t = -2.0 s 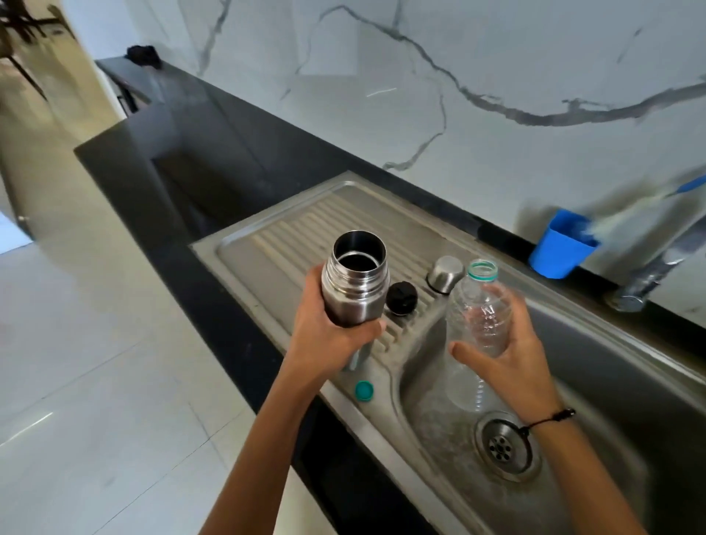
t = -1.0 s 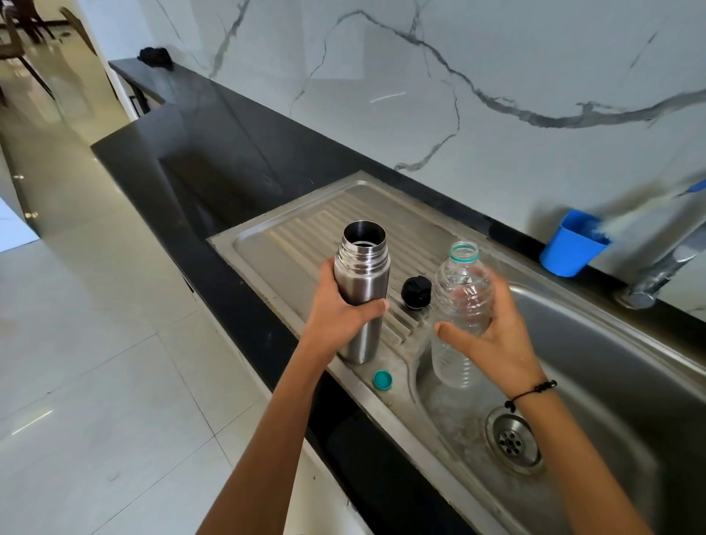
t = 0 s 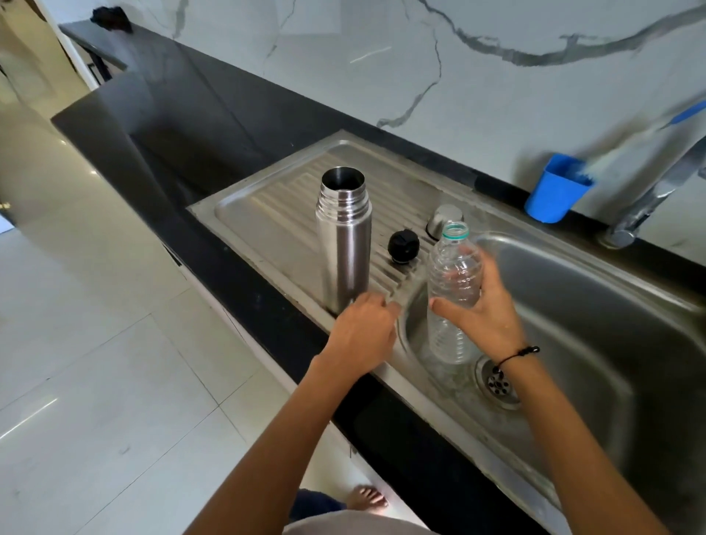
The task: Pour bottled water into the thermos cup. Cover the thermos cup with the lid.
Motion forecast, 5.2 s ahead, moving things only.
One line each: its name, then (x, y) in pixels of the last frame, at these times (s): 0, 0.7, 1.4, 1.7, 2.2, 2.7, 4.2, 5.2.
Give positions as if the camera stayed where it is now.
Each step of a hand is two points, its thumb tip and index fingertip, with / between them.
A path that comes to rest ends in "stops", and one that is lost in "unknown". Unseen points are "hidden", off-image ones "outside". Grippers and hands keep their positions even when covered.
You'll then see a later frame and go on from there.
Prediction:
clear plastic water bottle: (453, 295) (474, 317) (475, 316) (472, 321) (482, 308) (499, 274) (520, 146) (521, 142)
teal bottle cap: hidden (417, 266) (436, 263) (445, 261) (447, 255) (495, 190) (549, 92) (548, 93)
black thermos stopper: (404, 246) (404, 246) (404, 246) (404, 246) (404, 246) (404, 246) (404, 246) (406, 161)
left hand: (393, 317)/(397, 302) (416, 272)/(429, 257) (455, 257)/(439, 272) (435, 262)/(438, 268) (465, 252)/(463, 259) (493, 183)/(494, 183) (474, 181)/(477, 176) (373, 217)/(357, 191)
right hand: (428, 306)/(454, 246) (448, 329)/(472, 270) (458, 332)/(479, 274) (447, 330)/(464, 273) (463, 324)/(478, 265) (474, 268)/(486, 228) (505, 150)/(545, 122) (396, 183)/(393, 141)

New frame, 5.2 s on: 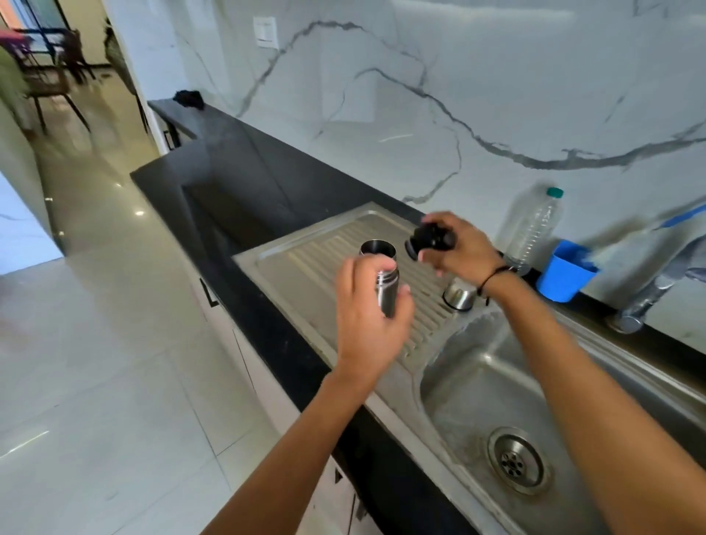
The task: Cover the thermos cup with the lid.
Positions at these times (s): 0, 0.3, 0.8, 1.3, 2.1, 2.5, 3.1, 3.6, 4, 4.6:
stainless steel thermos body: (383, 303) (371, 313) (353, 309) (354, 291) (345, 279) (335, 293) (348, 299) (348, 297) (354, 302) (358, 304)
black thermos stopper: (430, 239) (380, 227) (371, 239) (368, 247) (367, 250) (365, 253) (363, 246) (365, 251) stops
left hand: (403, 284)/(390, 262) (400, 272)/(359, 224) (399, 288)/(387, 259) (400, 287)/(394, 267) (398, 284)/(380, 260) (391, 285)/(385, 255) (394, 284)/(391, 259) (394, 289)/(383, 261) (401, 286)/(381, 263) (395, 282)/(389, 256)
right hand: (421, 256)/(420, 223) (390, 252)/(363, 208) (381, 259)/(360, 222) (346, 248)/(403, 236) (344, 253)/(390, 240) (354, 264)/(360, 242) (342, 251)/(363, 224) (348, 250)/(390, 244) (369, 221)/(396, 234) (370, 272)/(340, 251)

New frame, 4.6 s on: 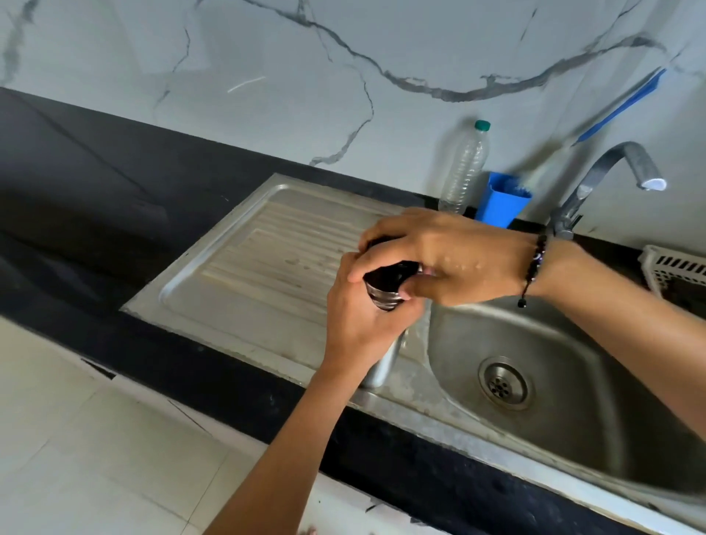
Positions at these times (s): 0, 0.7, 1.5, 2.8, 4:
stainless steel thermos body: (384, 333) (390, 332) (393, 332) (371, 339) (369, 340)
steel thermos cup lid: hidden hidden (404, 220) (378, 275) (390, 268)
left hand: (427, 292)/(389, 254) (428, 286)/(387, 264) (429, 297)/(390, 262) (422, 306)/(373, 243) (415, 324)/(397, 271)
right hand: (392, 290)/(338, 273) (367, 210)/(411, 260) (406, 236)/(396, 200) (366, 278)/(339, 244) (369, 275)/(364, 229)

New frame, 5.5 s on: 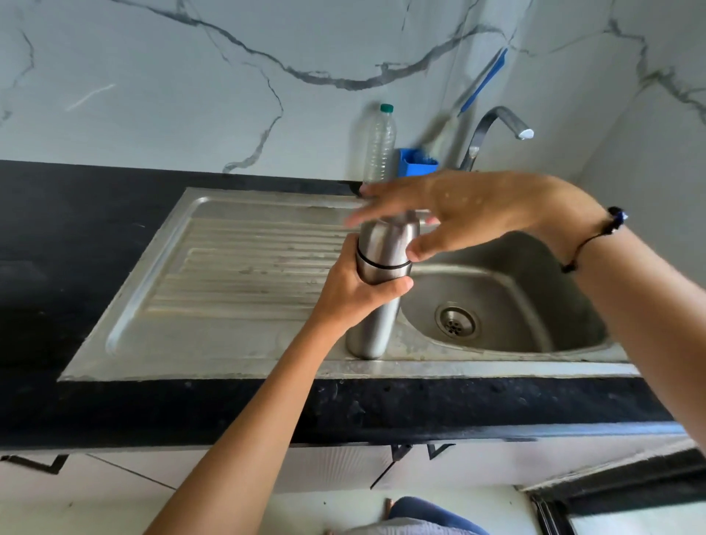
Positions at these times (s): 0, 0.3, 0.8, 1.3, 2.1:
stainless steel thermos body: (376, 307) (372, 306) (361, 266) (337, 198) (319, 176)
steel thermos cup lid: (387, 237) (382, 232) (368, 182) (329, 132) (321, 128)
left hand: (410, 282)/(382, 236) (408, 274)/(388, 237) (396, 226)/(368, 199) (361, 163)/(329, 143) (337, 151)/(317, 132)
right hand: (399, 258)/(344, 229) (344, 228)/(389, 203) (344, 179)/(339, 167) (341, 233)/(341, 186) (314, 194)/(329, 173)

